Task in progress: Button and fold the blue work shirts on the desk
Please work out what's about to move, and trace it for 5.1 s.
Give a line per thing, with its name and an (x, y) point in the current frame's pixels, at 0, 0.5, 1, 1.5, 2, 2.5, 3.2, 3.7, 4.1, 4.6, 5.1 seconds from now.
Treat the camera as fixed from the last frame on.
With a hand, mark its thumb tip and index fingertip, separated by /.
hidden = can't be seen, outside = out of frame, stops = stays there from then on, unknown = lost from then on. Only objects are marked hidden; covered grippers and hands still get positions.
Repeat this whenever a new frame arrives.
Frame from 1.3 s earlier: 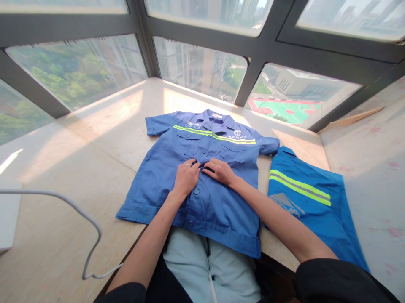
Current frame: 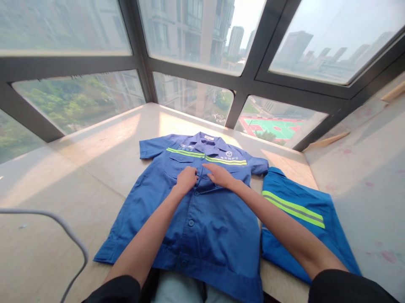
left hand: (197, 177)/(197, 174) (198, 170)/(197, 172) (200, 169)/(201, 170) (200, 169)/(203, 171) (201, 169)/(201, 169) (202, 170)/(198, 167) (203, 175)/(202, 168) (199, 175)/(202, 170) (199, 175)/(202, 171) (199, 174)/(203, 170) (199, 174)/(203, 168)

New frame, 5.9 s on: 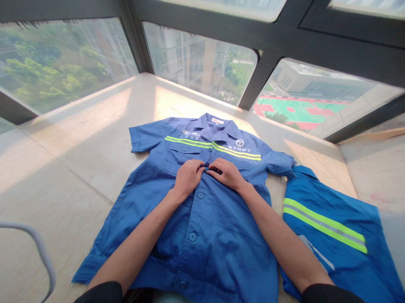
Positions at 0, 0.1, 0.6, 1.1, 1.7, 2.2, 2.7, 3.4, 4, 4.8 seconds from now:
left hand: (202, 168)/(204, 165) (203, 168)/(206, 161) (205, 169)/(204, 157) (205, 177)/(197, 157) (202, 153)/(201, 153) (205, 151)/(206, 152) (205, 149)/(206, 151) (206, 149)/(207, 151) (206, 146)/(206, 147) (212, 153)/(208, 143)
right hand: (208, 172)/(208, 171) (206, 171)/(210, 171) (209, 165)/(211, 166) (211, 163)/(214, 152) (212, 170)/(213, 157) (214, 169)/(213, 158) (214, 151)/(203, 146) (213, 147)/(207, 148) (212, 147)/(204, 148) (211, 148)/(204, 146)

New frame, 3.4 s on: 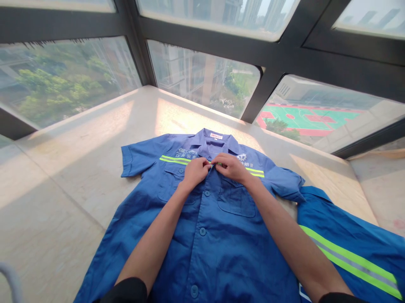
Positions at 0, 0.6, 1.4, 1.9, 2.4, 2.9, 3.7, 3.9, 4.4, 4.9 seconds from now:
left hand: (209, 166)/(210, 168) (210, 163)/(210, 164) (216, 172)/(211, 160) (210, 172)/(213, 161) (212, 172)/(214, 166) (212, 172)/(215, 165) (212, 166)/(214, 166) (211, 166)/(211, 165) (211, 164)/(210, 164) (212, 172)/(213, 165)

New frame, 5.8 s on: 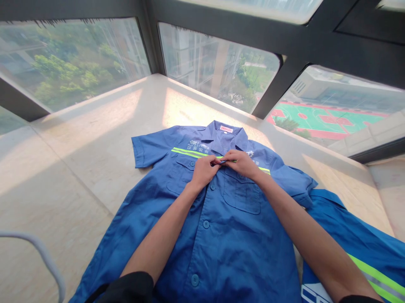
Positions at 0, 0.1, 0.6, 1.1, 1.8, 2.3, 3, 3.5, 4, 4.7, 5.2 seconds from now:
left hand: (219, 166)/(221, 164) (218, 165)/(222, 164) (215, 166)/(222, 163) (216, 165)/(222, 164) (215, 165)/(220, 160) (217, 164)/(220, 159) (216, 160)/(215, 164) (217, 158)/(216, 162) (215, 161)/(216, 154) (219, 170)/(219, 168) (217, 173)/(221, 169)
right hand: (224, 162)/(217, 162) (224, 163)/(218, 161) (226, 161)/(219, 163) (227, 160)/(219, 162) (223, 159)/(225, 162) (221, 164)/(225, 168) (221, 163)/(223, 168) (220, 162)/(221, 167) (222, 162)/(223, 166) stops

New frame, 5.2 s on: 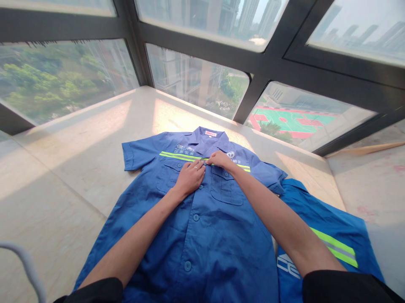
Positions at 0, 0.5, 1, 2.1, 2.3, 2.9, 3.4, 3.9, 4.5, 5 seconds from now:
blue short-sleeved work shirt with buttons: (196, 215) (197, 215) (196, 217) (197, 208) (197, 208) (197, 208) (197, 208) (197, 208) (197, 208) (194, 196)
left hand: (204, 173)/(208, 169) (204, 174)/(207, 166) (203, 174)/(205, 163) (173, 154)/(163, 145) (166, 154)/(159, 144) (157, 149)/(151, 141) (150, 147)/(141, 139) (153, 143)/(135, 138) (248, 169)/(244, 155) (249, 164)/(246, 154)
right hand: (207, 163)/(210, 164) (205, 164)/(209, 163) (208, 164)/(209, 162) (231, 161)/(232, 152) (231, 161)/(232, 153) unknown

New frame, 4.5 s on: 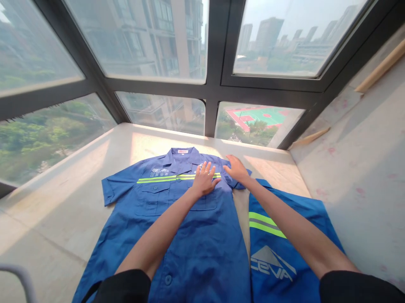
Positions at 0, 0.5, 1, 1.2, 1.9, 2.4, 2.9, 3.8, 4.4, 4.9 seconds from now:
blue short-sleeved work shirt with buttons: (172, 226) (172, 219) (173, 217) (173, 218) (172, 220) (172, 220) (170, 220) (172, 216) (174, 223) (172, 225)
left hand: (219, 180)/(215, 168) (222, 174)/(219, 165) (222, 176)/(218, 165) (224, 177)/(218, 164) (228, 186)/(218, 165) (226, 167)/(219, 164) (226, 169)/(221, 162) (223, 167)/(220, 160) (201, 152)/(203, 157) (209, 169)/(203, 167)
right hand: (225, 166)/(225, 156) (238, 169)/(237, 168) (244, 162)/(243, 163) (244, 161)/(246, 164) (245, 162)/(246, 164) (240, 175)/(243, 175) (241, 171)/(245, 171) (240, 156)/(244, 155) (211, 162)/(215, 159) (228, 192)/(226, 174)

